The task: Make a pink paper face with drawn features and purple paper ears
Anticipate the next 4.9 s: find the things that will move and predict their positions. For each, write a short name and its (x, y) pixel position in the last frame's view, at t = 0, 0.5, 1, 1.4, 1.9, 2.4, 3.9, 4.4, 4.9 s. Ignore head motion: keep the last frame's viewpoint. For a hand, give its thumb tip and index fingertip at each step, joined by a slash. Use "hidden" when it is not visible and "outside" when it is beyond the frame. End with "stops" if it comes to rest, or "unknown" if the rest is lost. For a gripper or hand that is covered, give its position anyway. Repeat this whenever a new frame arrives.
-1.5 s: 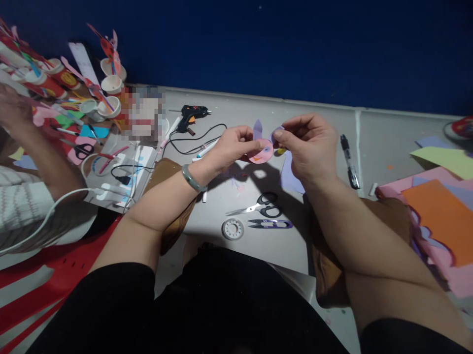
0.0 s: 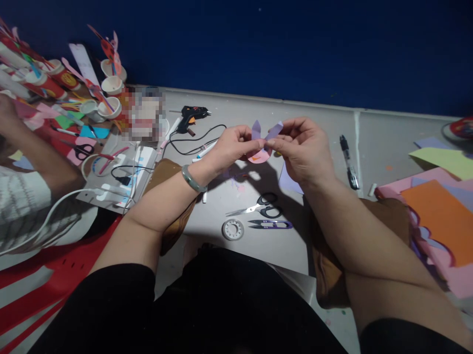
pink paper face with purple ear: (259, 152) (258, 153) (259, 151) (261, 149) (262, 148) (261, 148) (242, 169) (241, 176) (241, 176)
purple paper ear: (274, 132) (274, 132) (276, 132) (282, 128) (285, 129) (284, 127) hidden hidden hidden
yellow glue stick: (277, 153) (277, 153) (277, 153) (277, 153) (277, 153) (277, 153) (277, 153) (287, 146) (282, 152)
left hand: (272, 141)/(255, 143) (279, 141)/(260, 145) (280, 141)/(257, 148) (280, 142)/(257, 147) (285, 139)/(258, 143) (281, 142)/(258, 142) (239, 170)/(238, 169) unknown
right hand: (259, 142)/(282, 127) (258, 142)/(280, 130) (262, 137)/(280, 130) (270, 131)/(287, 128) (272, 132)/(284, 132) (275, 124)/(287, 130) (279, 147)/(289, 143) (281, 155)/(283, 147) (279, 156)/(274, 155)

